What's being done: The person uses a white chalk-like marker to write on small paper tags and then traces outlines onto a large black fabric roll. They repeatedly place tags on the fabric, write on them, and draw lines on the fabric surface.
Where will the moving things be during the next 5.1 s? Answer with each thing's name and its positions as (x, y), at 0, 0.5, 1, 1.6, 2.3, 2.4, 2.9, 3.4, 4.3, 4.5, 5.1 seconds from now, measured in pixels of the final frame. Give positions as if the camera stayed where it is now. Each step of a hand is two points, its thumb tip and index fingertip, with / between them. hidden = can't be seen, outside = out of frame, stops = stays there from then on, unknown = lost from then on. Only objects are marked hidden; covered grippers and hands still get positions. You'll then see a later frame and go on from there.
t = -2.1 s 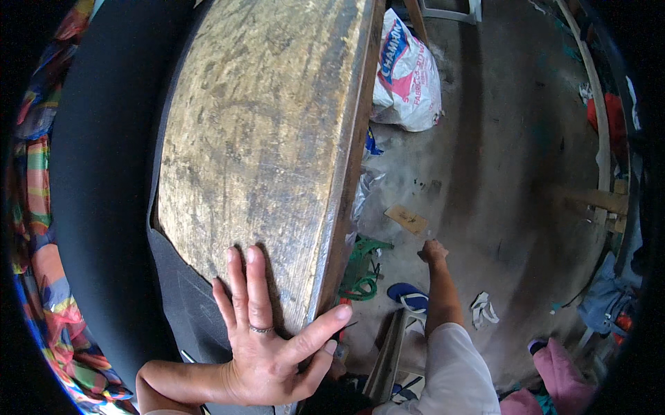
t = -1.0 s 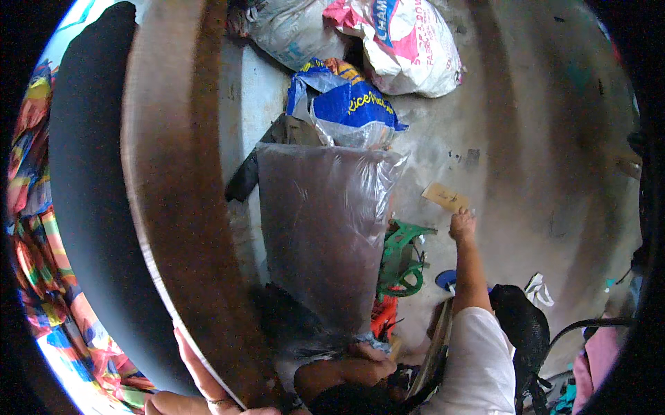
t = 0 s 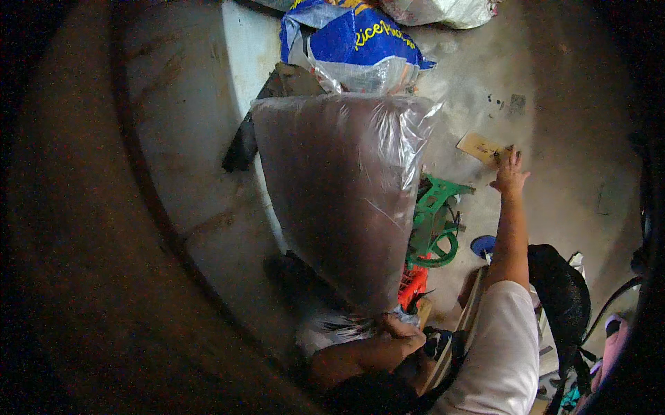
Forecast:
cardboard template marked 9-10: (482, 148) (488, 148) (488, 146) (483, 98) hidden hidden (39, 141) (107, 241) (208, 353) stops
left hand: outside/(249, 404) outside/(254, 408) outside/(264, 407) outside outside outside outside unknown
right hand: (496, 184)/(503, 154) (499, 173)/(508, 160) (505, 165)/(512, 162) (448, 141)/(448, 147) unknown

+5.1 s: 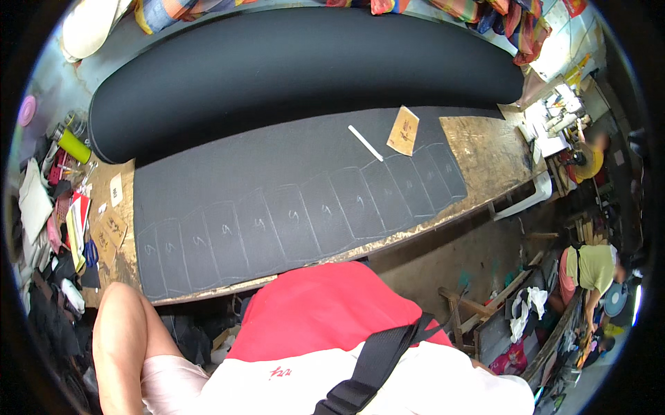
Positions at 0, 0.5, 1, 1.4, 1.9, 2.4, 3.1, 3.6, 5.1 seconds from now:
cardboard template marked 9-10: (403, 131) (403, 131) (403, 131) (403, 131) (398, 125) (213, 217) (87, 204) stops
white marking pencil: (365, 143) (365, 143) (375, 136) (458, 176) (404, 139) (241, 231) (392, 137) (442, 184) (447, 231)
large black fabric roll: (306, 67) (306, 67) (306, 67) (306, 67) (306, 67) (306, 67) (260, 71) (290, 91) (290, 91)
left hand: outside (241, 398)/(238, 348) (225, 256)/(206, 244) (181, 260)/(173, 253) (183, 242)/(179, 239) (216, 227)/(191, 216) (112, 138)/(102, 137) (103, 147)/(101, 152) (173, 286)/(173, 278)
right hand: (400, 333)/(402, 338) (394, 191)/(400, 196) (375, 149)/(377, 147) (455, 158)/(451, 155) (388, 135)/(409, 124) (239, 248)/(225, 223) (381, 133)/(398, 124) (428, 176)/(448, 169) (435, 209)/(432, 210)

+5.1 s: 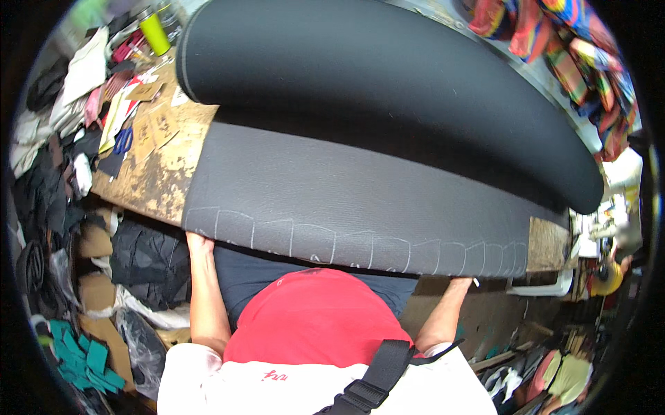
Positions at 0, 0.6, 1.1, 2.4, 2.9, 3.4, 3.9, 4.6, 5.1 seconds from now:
cardboard template marked 7-8: (143, 138) (143, 138) (143, 138) (127, 144) (218, 150) (228, 178) (217, 164) (215, 169) (211, 172)
white marking pencil: (476, 281) (517, 169) (463, 58) (468, 44) (387, 80) (291, 139) (247, 130) (243, 141) (240, 134)
large black fabric roll: (400, 83) (371, 76) (392, 36) (371, 21) (369, 44) stops
left hand: (195, 211)/(198, 204) (208, 220)/(211, 214) (217, 174)/(192, 175) (133, 144)/(132, 142) (218, 161)/(221, 141) (237, 185)/(269, 180) (275, 195)/(263, 182) unknown
right hand: (474, 256)/(471, 255) (499, 147)/(528, 142) (435, 56)/(463, 30) (452, 28)/(466, 20) (539, 377)/(525, 384) (251, 154)/(257, 130) (227, 145)/(234, 123) (226, 153)/(235, 129) (218, 141)/(220, 150)

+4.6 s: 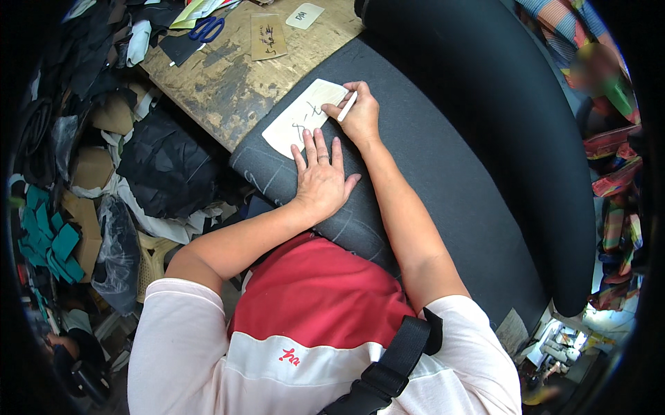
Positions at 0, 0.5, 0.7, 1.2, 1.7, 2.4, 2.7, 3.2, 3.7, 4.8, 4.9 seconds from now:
cardboard template marked 7-8: (306, 118) (303, 120) (304, 118) (308, 111) (313, 105) (300, 114) (307, 120) (305, 115) (305, 115) (290, 114) (288, 113)
white marking pencil: (347, 106) (359, 104) (313, 135) (265, 123) (281, 119) (345, 75) (354, 98) (424, 220) (474, 348) (524, 220) (532, 196)
large black fabric roll: (509, 114) (509, 114) (509, 114) (509, 114) (509, 114) (509, 114) (509, 114) (509, 114) (515, 154) (510, 139) (511, 136)
right hand: (323, 107)/(345, 89) (333, 97)/(324, 104) (297, 152)/(293, 146) (262, 146)/(270, 140) (266, 140)/(272, 136) (330, 76)/(334, 80) (346, 95)/(348, 99) (417, 214)/(413, 210) (483, 333)/(475, 347) (505, 206)/(540, 210) (508, 176)/(547, 181)

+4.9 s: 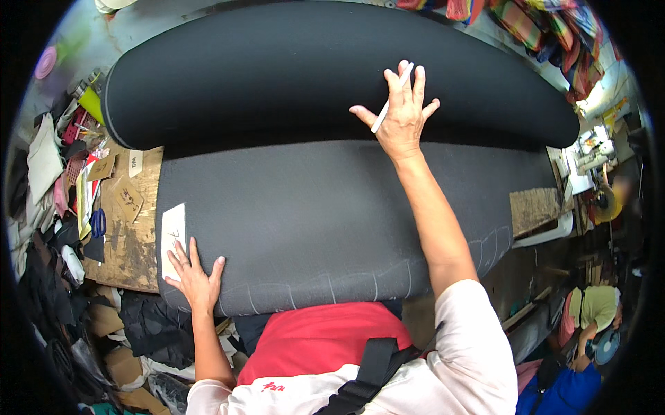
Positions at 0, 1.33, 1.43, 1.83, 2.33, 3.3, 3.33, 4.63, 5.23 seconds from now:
white marking pencil: (392, 98) (476, 9) (473, 16) (536, 29) (454, 47) (298, 156) (299, 157) (304, 175) (296, 163)
large black fabric roll: (338, 73) (328, 55) (325, 57) (332, 54) (344, 38) (329, 60) stops
red multicolored striped bag: hidden outside outside outside outside (449, 13) stops
left hand: (222, 261)/(190, 240) (357, 130)/(356, 65) (360, 131)/(357, 67) (361, 123)/(357, 66) (358, 61)/(348, 3) (300, 162)/(296, 147) (301, 163)/(297, 148) (305, 170)/(303, 158) (297, 167)/(294, 153)
right hand: (354, 108)/(388, 70) (445, 9)/(483, 1) (466, 13)/(479, 12) (535, 29)/(532, 14) (443, 45)/(464, 35) (297, 154)/(301, 140) (299, 154)/(301, 142) (307, 159)/(305, 159) (299, 164)/(299, 158)

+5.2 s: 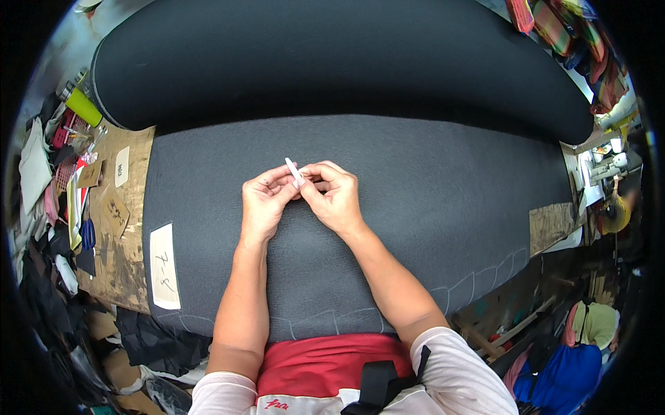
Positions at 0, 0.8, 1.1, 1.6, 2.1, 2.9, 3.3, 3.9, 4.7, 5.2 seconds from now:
white marking pencil: (297, 177) (299, 183) (300, 180) (306, 189) (312, 188) (332, 197) (344, 186) (355, 181) (357, 180) (345, 183)
thin white paper strip: hidden hidden hidden (288, 172) (294, 169) (304, 174) (310, 166) (312, 161) (309, 155) (303, 163)
left hand: (298, 182)/(294, 165) (278, 173)/(288, 174) (282, 171)/(288, 173) (280, 170)/(287, 170) (294, 168)/(299, 166) (294, 174)/(297, 176) (287, 172)/(292, 173) (278, 168)/(284, 170) (263, 161)/(269, 165) (243, 158)/(248, 156)
right hand: (300, 180)/(300, 172) (303, 187)/(298, 175) (305, 185)/(300, 176) (304, 182)/(298, 176) (303, 176)/(302, 165) (320, 157)/(315, 161) (335, 147)/(332, 154) (348, 142)/(345, 149) (361, 137)/(353, 143) (341, 148)/(337, 150)

